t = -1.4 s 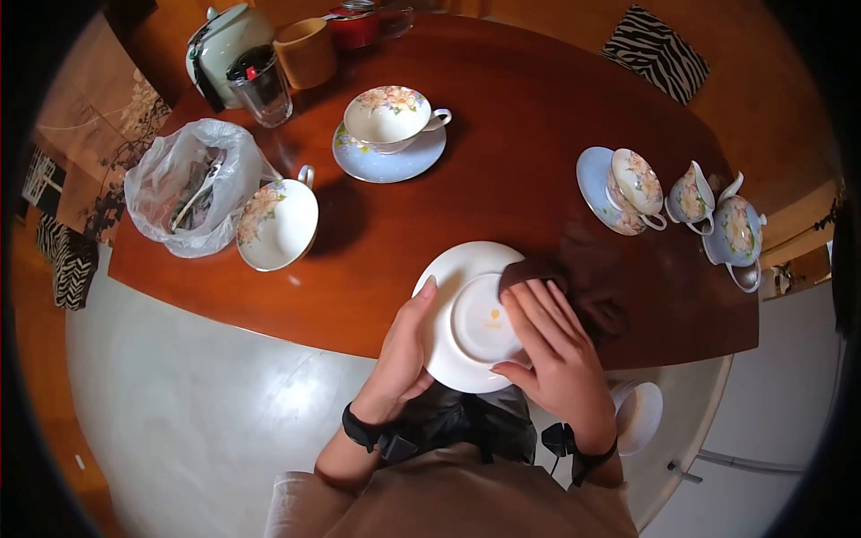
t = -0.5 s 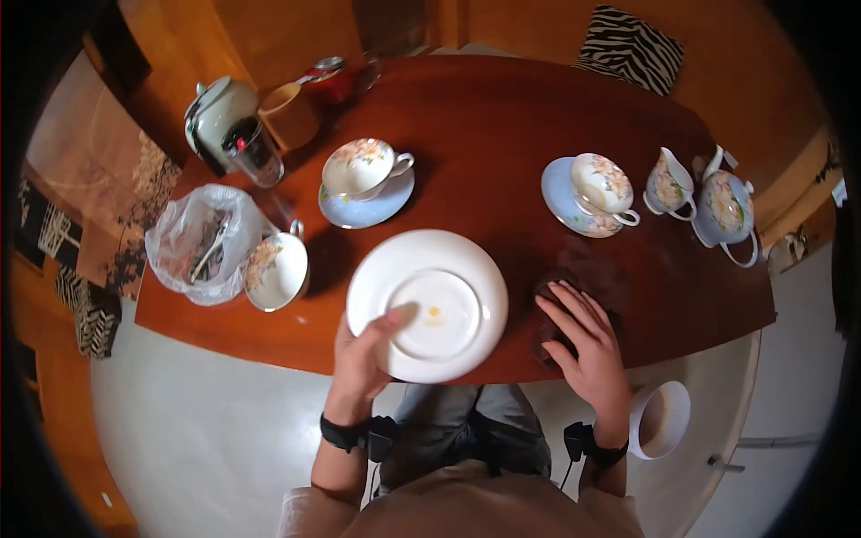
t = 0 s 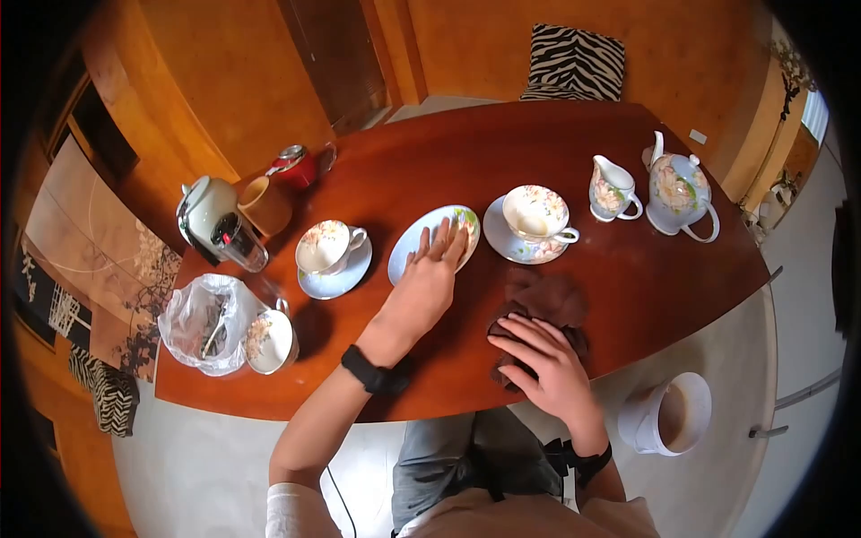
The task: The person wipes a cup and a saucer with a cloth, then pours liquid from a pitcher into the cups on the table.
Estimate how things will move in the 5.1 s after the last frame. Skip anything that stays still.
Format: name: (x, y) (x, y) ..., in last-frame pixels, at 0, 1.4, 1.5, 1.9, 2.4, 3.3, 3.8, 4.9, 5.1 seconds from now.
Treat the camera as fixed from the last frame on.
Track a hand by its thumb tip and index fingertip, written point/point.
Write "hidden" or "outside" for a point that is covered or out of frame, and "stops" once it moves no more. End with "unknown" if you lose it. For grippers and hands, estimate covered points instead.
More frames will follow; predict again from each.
floral teacup: (270, 340) (270, 340) (270, 340) (272, 331) (382, 229) (437, 227) (425, 229) stops
brown cloth: (541, 317) (526, 327) (527, 326) (534, 323) (534, 322) (535, 321) (531, 322) (513, 306) (504, 304)
left hand: (440, 269)/(458, 231) (410, 287)/(375, 245) (342, 315)/(301, 286) (291, 347)/(248, 310) (384, 262)/(370, 197) (438, 252)/(432, 195) (402, 280)/(385, 214) (387, 298)/(390, 283) (386, 296)/(391, 281)
right hand: (501, 369)/(498, 338) (504, 365)/(493, 342) (505, 365)/(494, 341) (503, 363)/(493, 341) (500, 360)/(497, 341) (502, 355)/(499, 340) (518, 341)/(511, 318) (447, 325)/(427, 298) (435, 322)/(410, 295)

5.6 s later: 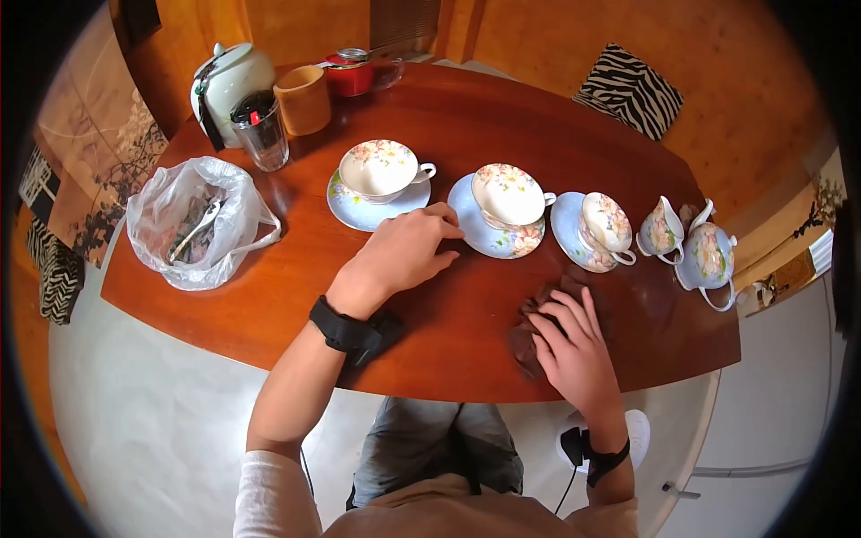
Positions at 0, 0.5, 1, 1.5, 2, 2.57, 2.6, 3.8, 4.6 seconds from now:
floral teacup: (605, 225) (605, 225) (605, 225) (608, 227) (623, 215) (471, 309) (466, 312) (440, 335) (445, 337)
brown cloth: (558, 323) (600, 338) (600, 334) (600, 334) (600, 334) (600, 334) (600, 334) (600, 334) (624, 322)
left hand: (449, 256)/(456, 238) (488, 258)/(496, 224) (595, 250)/(605, 184) (611, 262)/(603, 181) (626, 259)/(627, 168) (491, 370)/(445, 234) (486, 372)/(437, 239) (463, 388)/(415, 273) (470, 391)/(420, 276)
right hand: (542, 341)/(537, 315) (591, 346)/(608, 329) (649, 354)/(648, 378) (674, 364)/(661, 394) (679, 362)/(665, 364) (654, 351)/(661, 320) (650, 351)/(658, 320) (622, 322)/(633, 295) (718, 265)/(697, 266)

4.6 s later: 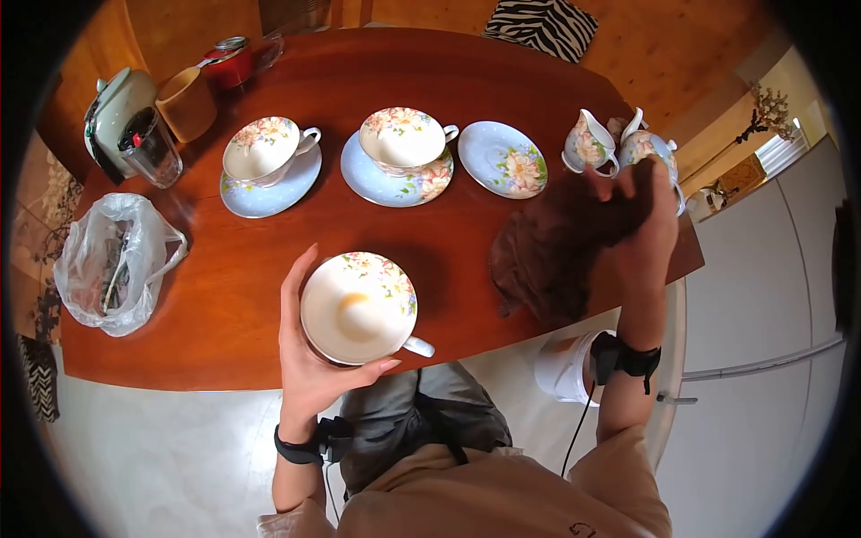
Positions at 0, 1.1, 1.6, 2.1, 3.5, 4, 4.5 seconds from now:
floral teacup: (358, 308) (370, 319) (368, 319) (371, 318) (378, 317) stops
brown cloth: (562, 246) (495, 272) (485, 274) (487, 272) (470, 288) (481, 287) (489, 290)
left hand: (397, 362)/(313, 249) (409, 377)/(335, 252) (410, 373)/(346, 256) (410, 368)/(355, 262) stops
right hand: (660, 165)/(634, 170) (488, 285)/(491, 257) (418, 324)/(385, 296) (416, 330)/(391, 305) (477, 293)/(475, 264) (505, 312)/(501, 269) (539, 271)/(545, 255)

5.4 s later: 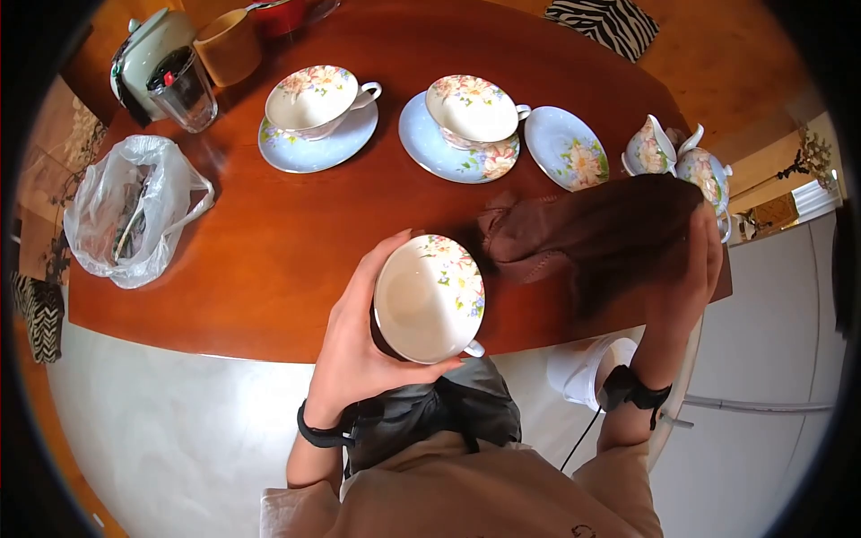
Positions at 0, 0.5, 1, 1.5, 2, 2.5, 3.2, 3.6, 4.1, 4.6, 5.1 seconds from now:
brown cloth: (592, 235) (502, 273) (489, 275) (482, 257) (481, 270) (509, 285) (488, 268) (503, 259) (508, 257) (502, 255) (515, 272)
left hand: (459, 362)/(408, 238) (459, 366)/(408, 236) (455, 362)/(419, 238) (459, 366)/(424, 242) (463, 363)/(437, 242) (470, 354)/(436, 234) (471, 356)/(415, 225) (461, 355)/(407, 224) (469, 354)/(410, 233) (463, 354)/(411, 237) (468, 355)/(400, 237)
right hand: (695, 213)/(684, 188) (513, 334)/(483, 286) (514, 311)/(493, 288) (446, 323)/(418, 295) (478, 309)/(452, 277) (525, 330)/(497, 311) (471, 328)/(446, 288) (452, 351)/(437, 335) (478, 334)/(465, 295) (444, 324)/(420, 297) (513, 308)/(513, 298)

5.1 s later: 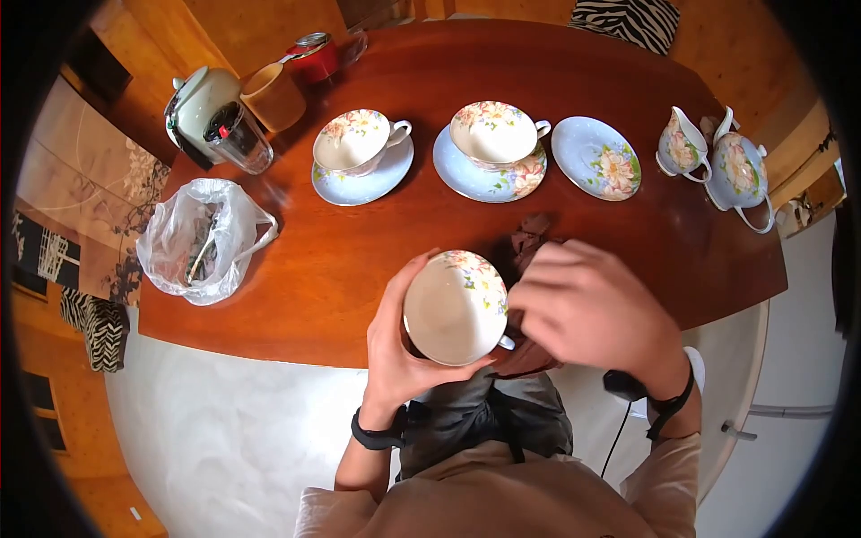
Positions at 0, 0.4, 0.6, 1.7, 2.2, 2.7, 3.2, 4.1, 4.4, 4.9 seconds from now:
floral teacup: (455, 308) (441, 307) (445, 309) (444, 307) (434, 305) (404, 310) (422, 311) (424, 308) (425, 302) (401, 288)
brown cloth: (527, 280) (609, 234) (569, 253) (558, 254) (545, 261) (553, 268) (542, 271) (523, 284) (526, 280) (550, 268)
left hand: (493, 358)/(427, 256) (485, 355)/(394, 268) (487, 349)/(412, 270) (488, 352)/(408, 259) (476, 368)/(391, 255) (376, 349)/(364, 295) (406, 354)/(391, 271) (438, 361)/(418, 262) (427, 353)/(408, 256) (343, 311)/(377, 267)
right hand: (529, 313)/(529, 304) (678, 198)/(655, 170) (605, 248)/(572, 222) (567, 290)/(538, 268) (559, 253)/(553, 234) (609, 268)/(613, 264) (565, 269)/(574, 261) (465, 401)/(444, 363) (489, 362)/(456, 353) (596, 233)/(584, 204)

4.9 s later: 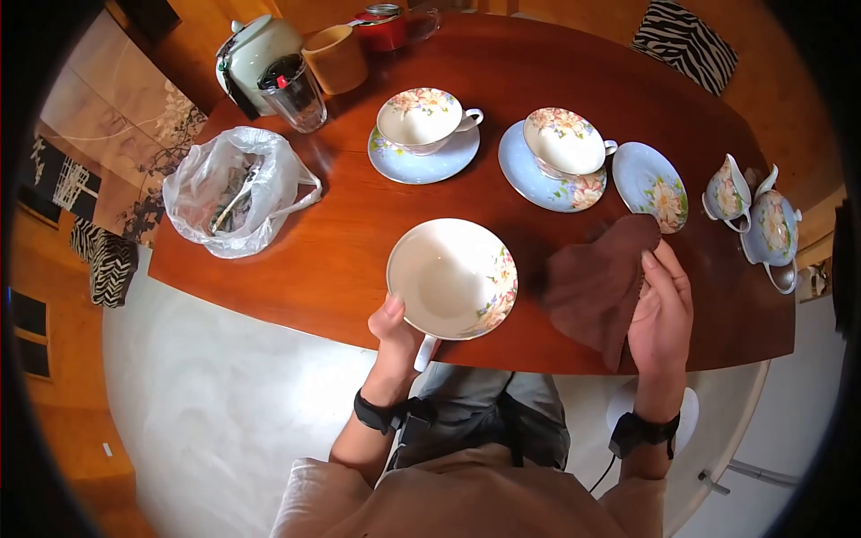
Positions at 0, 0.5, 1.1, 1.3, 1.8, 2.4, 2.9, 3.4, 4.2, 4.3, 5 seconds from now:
floral teacup: (452, 278) (470, 301) (489, 322) (488, 330) (474, 317) (479, 326) (476, 324) (480, 322) (481, 323) (484, 326) (502, 336)
brown cloth: (599, 286) (578, 264) (585, 267) (589, 267) (579, 267) (601, 267) (599, 271) (583, 265) (573, 271) (571, 281) (598, 277)
left hand: (390, 292)/(427, 252) (363, 257)/(468, 259) (463, 356)/(499, 324) (447, 352)/(498, 315) (401, 298)/(474, 283) (407, 286)/(488, 297) (413, 286)/(491, 306) (406, 289)/(486, 298) (417, 296)/(492, 294) (420, 303)/(493, 294) (478, 386)/(500, 303)
right hand: (648, 261)/(641, 231) (557, 272)/(546, 233) (516, 312)/(483, 267) (518, 314)/(474, 273) (559, 297)/(529, 264) (499, 325)/(498, 278) (511, 314)/(494, 291) (546, 320)/(522, 299) (557, 299)/(538, 289) (573, 268)/(550, 248) (591, 342)/(558, 337)

